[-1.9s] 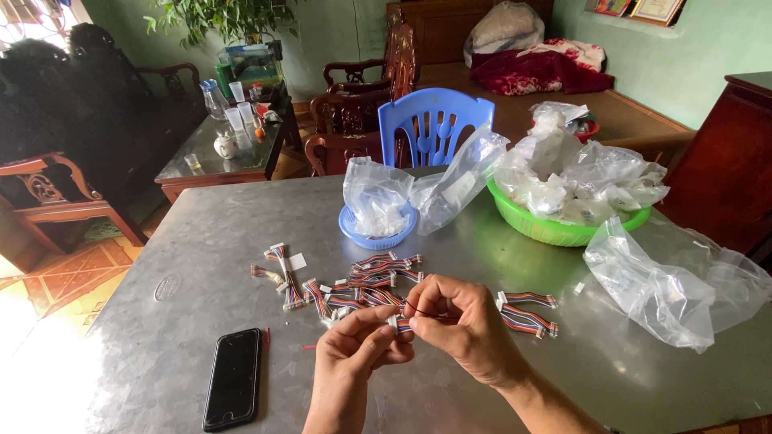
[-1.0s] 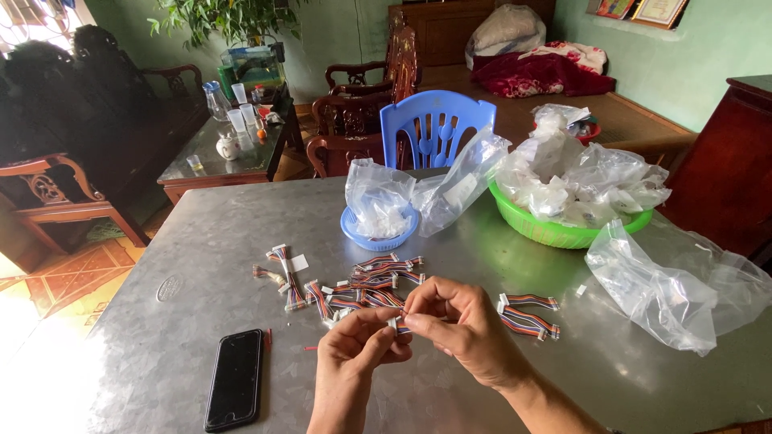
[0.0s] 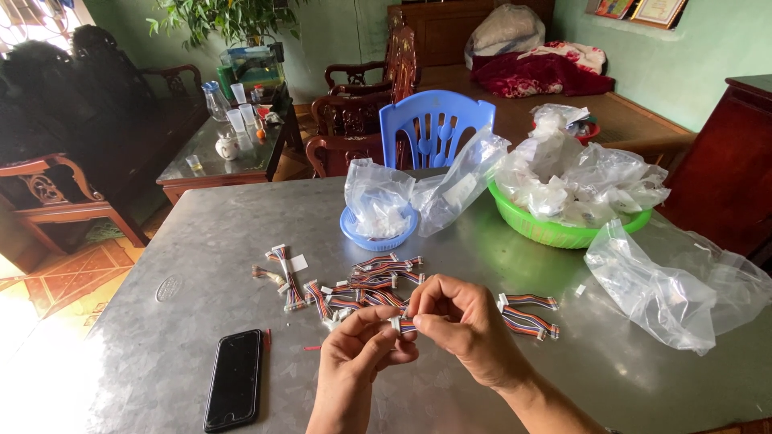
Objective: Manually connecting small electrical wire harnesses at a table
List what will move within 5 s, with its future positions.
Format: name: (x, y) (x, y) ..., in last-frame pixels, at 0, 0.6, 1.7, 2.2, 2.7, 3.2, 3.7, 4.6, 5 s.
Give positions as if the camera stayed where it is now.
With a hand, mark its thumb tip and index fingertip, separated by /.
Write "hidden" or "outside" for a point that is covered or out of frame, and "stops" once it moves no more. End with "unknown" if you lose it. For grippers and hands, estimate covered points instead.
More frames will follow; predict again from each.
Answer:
multicolored wire harness with white connectors: (409, 322) (409, 322) (415, 322) (483, 292) (508, 298) (534, 305) stops
multicolored wire harness with loose ends: hidden hidden hidden hidden hidden (394, 313) (402, 309) (412, 328) (418, 331)
short striped wire harness with white plugs: (318, 300) (318, 300) (318, 300) (318, 300) (327, 305) (336, 317) stops
left hand: (395, 328)/(398, 313) (394, 329)/(398, 312) (386, 329)/(392, 317) (324, 333)/(321, 305) (349, 344)/(353, 322) (356, 339)/(364, 331) (400, 340)/(396, 335) (416, 347)/(409, 362) (421, 354)/(415, 367)
right hand: (417, 319)/(430, 328) (414, 320)/(425, 331) (403, 325)/(411, 331) (465, 293)/(472, 299) (452, 300)/(453, 300) (405, 327)/(403, 322) (399, 325)/(395, 327) (402, 319)/(416, 323) (406, 311)/(427, 317)

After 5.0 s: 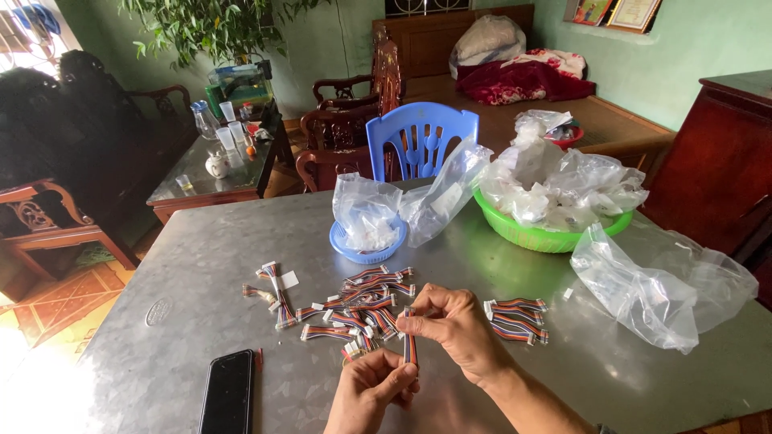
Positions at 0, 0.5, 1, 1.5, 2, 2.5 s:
multicolored wire harness with loose ends: (409, 342) (389, 324) (392, 320) (397, 330) (439, 291) (433, 302)
left hand: (414, 365)/(408, 378) (397, 348)/(393, 357) (382, 339)/(390, 352) (397, 349)/(404, 360) (340, 362)/(341, 361) (356, 358)/(356, 353)
right hand: (396, 323)/(417, 328) (381, 348)/(390, 349) (387, 334)/(405, 343) (382, 329)/(387, 336) (423, 285)/(427, 293) (412, 302)/(414, 302)

